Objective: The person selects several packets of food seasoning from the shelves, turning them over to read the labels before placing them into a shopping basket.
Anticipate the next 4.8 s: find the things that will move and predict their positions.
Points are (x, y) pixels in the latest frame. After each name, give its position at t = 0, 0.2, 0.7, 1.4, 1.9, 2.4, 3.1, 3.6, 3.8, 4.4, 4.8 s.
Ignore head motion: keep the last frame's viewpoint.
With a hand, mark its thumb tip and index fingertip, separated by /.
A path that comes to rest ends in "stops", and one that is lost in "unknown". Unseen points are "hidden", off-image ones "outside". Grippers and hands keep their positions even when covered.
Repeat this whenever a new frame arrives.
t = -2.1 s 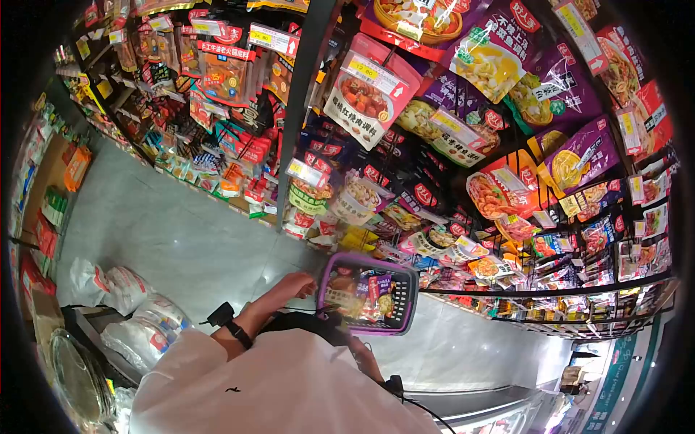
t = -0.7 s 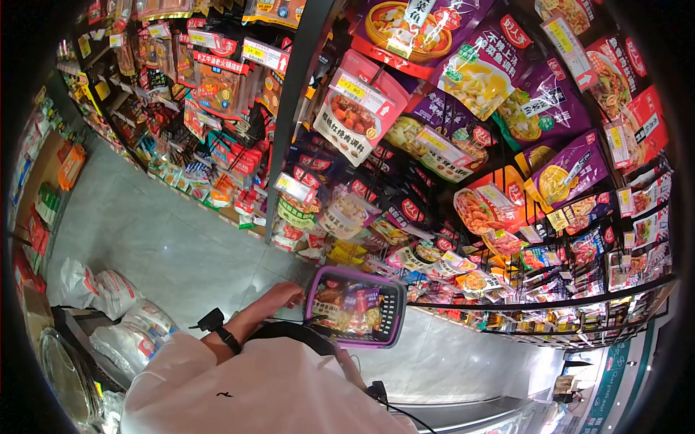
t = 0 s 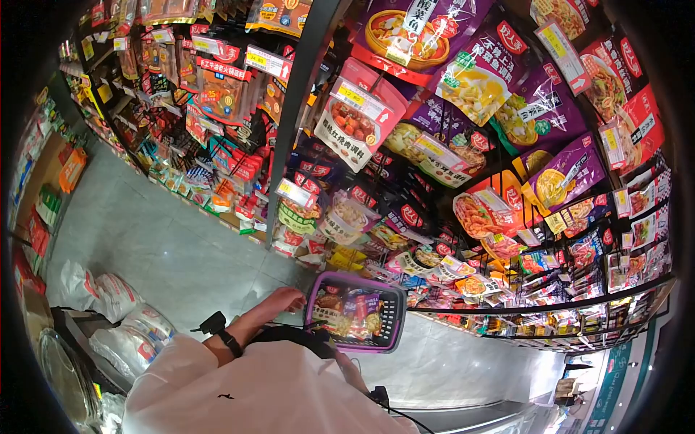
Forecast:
left hand: (300, 294)/(303, 301) (298, 293)/(302, 300) (297, 295)/(300, 302) (295, 295)/(298, 301) (282, 288)/(287, 294) (246, 285)/(252, 289) (255, 279)/(260, 282) (258, 281)/(262, 283) (252, 286)/(256, 289) (275, 245)/(276, 246) (318, 196)/(318, 186)
right hand: (333, 348)/(325, 348) (331, 349)/(325, 352) (330, 352)/(326, 354) (334, 357)/(332, 358) (338, 298)/(338, 293) (313, 224)/(321, 212) (317, 220)/(319, 218) (323, 206)/(325, 211) (319, 222)/(324, 222) (328, 363)/(328, 364) (322, 342)/(322, 342)

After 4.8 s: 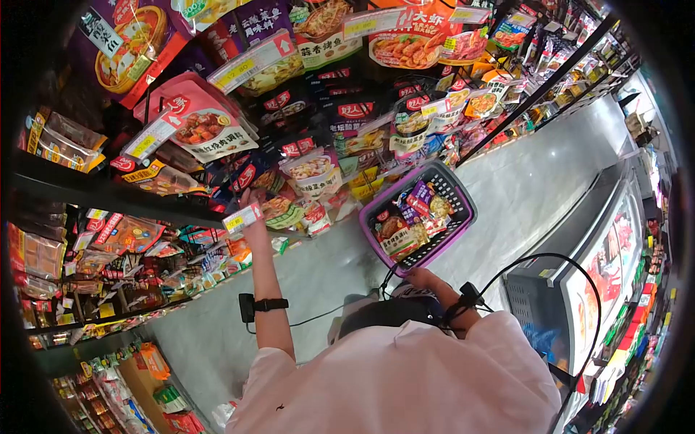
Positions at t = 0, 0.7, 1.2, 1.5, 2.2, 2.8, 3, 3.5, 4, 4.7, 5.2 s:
black and cream pickled fish seasoning packet: (410, 123) (410, 123) (410, 123) (410, 123) (413, 129) (449, 163) (457, 191) (461, 182) (478, 193) (458, 215) (441, 239)
left hand: (255, 200)/(249, 191) (340, 313)/(342, 314) (374, 266)/(374, 265) (401, 314)/(399, 315) (410, 304)/(411, 302) (407, 308)/(404, 305) (415, 296)/(411, 295) (458, 190)/(444, 180) (484, 194)/(478, 191) (464, 212)/(462, 214) (451, 226)/(451, 224)
right hand: (406, 278)/(407, 276) (434, 237)/(435, 237) (436, 117)/(442, 101) (433, 102)/(442, 83) (436, 108)/(429, 105) (464, 138)/(458, 138) (472, 164)/(465, 163) (506, 141)/(499, 147) (512, 156)/(505, 157) (480, 179)/(471, 190) (473, 215)/(465, 223)

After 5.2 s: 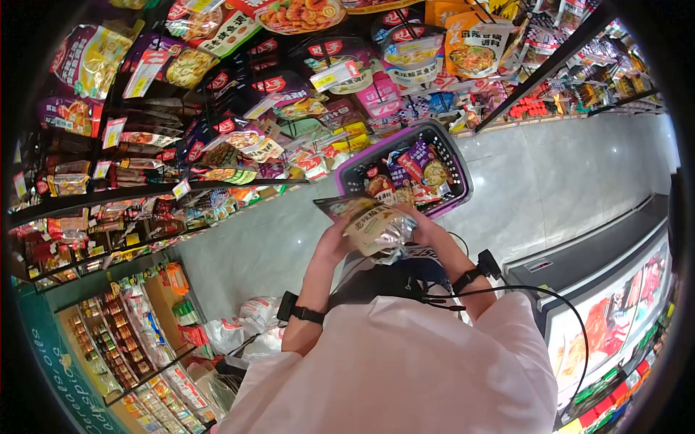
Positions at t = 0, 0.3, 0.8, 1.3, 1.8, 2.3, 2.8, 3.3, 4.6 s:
black and cream pickled fish seasoning packet: (366, 222) (339, 211) (381, 194) (375, 186) (342, 205) (373, 175) (401, 153) (385, 162) (399, 160)
left hand: (349, 217)/(358, 213) (338, 215)/(341, 217) (388, 203)/(391, 207) (390, 197)/(392, 206) (354, 212)/(354, 221) (382, 182)/(378, 191) (418, 157)/(414, 172) (397, 175)/(390, 185) (428, 165)/(423, 184)
right hand: (400, 206)/(390, 213) (445, 242)/(447, 239) (453, 237)/(451, 237) (457, 236)/(454, 237) (458, 234)/(455, 236) (455, 233)/(452, 234) (457, 240)/(454, 242) stops

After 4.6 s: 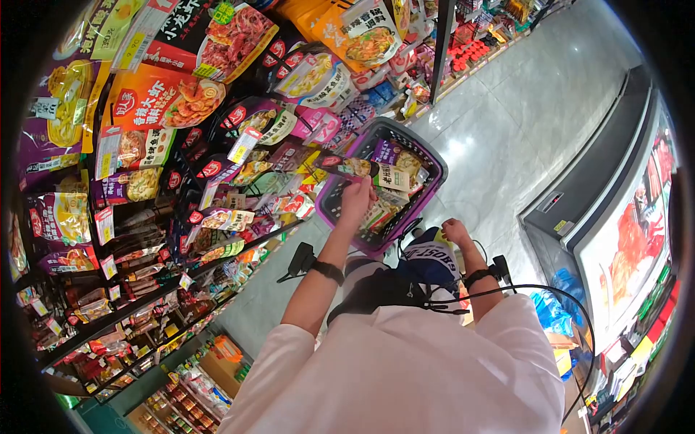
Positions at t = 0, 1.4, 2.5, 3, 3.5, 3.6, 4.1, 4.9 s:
black and cream pickled fish seasoning packet: (364, 170) (391, 162) stops
black and cream pickled fish seasoning packet: (261, 123) (261, 123) (261, 123) (261, 123) (258, 122) (260, 122) (269, 122) (291, 152)
left hand: (368, 177)/(373, 197) (324, 259)/(327, 261) (337, 301)/(342, 301) (315, 307)/(320, 306) (302, 308)/(306, 307) (303, 309)/(306, 308) (314, 299)/(318, 299) (331, 288)/(337, 289)
right hand: (444, 224)/(443, 227) (444, 222)/(442, 223) (243, 138)/(226, 111) (250, 137)/(238, 121) (245, 136)/(244, 117) (250, 133)/(244, 111) (266, 137)/(263, 132) (274, 137)/(277, 139)

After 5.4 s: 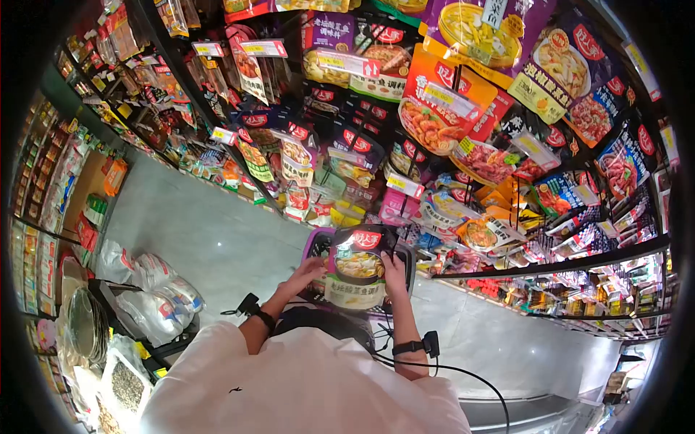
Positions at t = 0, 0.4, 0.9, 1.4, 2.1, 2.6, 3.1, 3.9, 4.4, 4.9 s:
black and cream pickled fish seasoning packet: (358, 267) (366, 284) (358, 304) (356, 305) (383, 330) (372, 308) (351, 281) stops
black and cream pickled fish seasoning packet: (354, 261) (355, 270) (345, 295) (337, 296) (319, 281) (324, 265) stops
left hand: (322, 271)/(321, 263) (354, 278)/(357, 284) (348, 292)/(351, 301) (337, 289)/(333, 293) (318, 276)/(314, 277) (295, 282)/(290, 283) (285, 299)/(283, 302) (324, 288)/(322, 293) (287, 294)/(287, 299) (265, 286)/(266, 292)
right hand: (384, 254)/(381, 253) (395, 281)/(386, 278) (377, 308)/(373, 307) (375, 311)/(374, 307) (388, 334)/(389, 329) (379, 312)/(380, 306) (386, 299)/(383, 300) (375, 340)/(376, 337) (372, 331)/(371, 326) (366, 232)/(371, 227)

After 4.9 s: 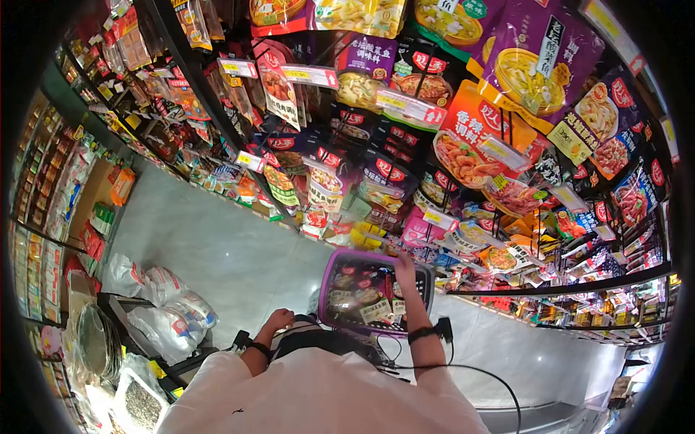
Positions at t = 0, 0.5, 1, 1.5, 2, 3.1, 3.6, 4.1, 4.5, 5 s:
purple pickled fish seasoning packet: (386, 186) (386, 186) (384, 187) (386, 210) (363, 262) (356, 315) (335, 316) (389, 301) (395, 294) (395, 294)
left hand: (293, 313)/(294, 319) (275, 307)/(276, 311) (265, 296)/(267, 298) (272, 286)/(273, 290) (318, 254)/(326, 262) (364, 332)/(366, 328) (350, 338)/(352, 331) (377, 333)/(376, 334) (314, 337)/(311, 337) (293, 316)/(293, 317)
right hand: (396, 260)/(400, 255) (395, 194)/(411, 187) (380, 192)/(385, 191) (389, 208)/(386, 214) (381, 249)/(379, 248) (376, 343)/(376, 336) (393, 355)/(388, 349) (404, 351)/(400, 346) (388, 342)/(386, 336) (375, 289)/(374, 285)

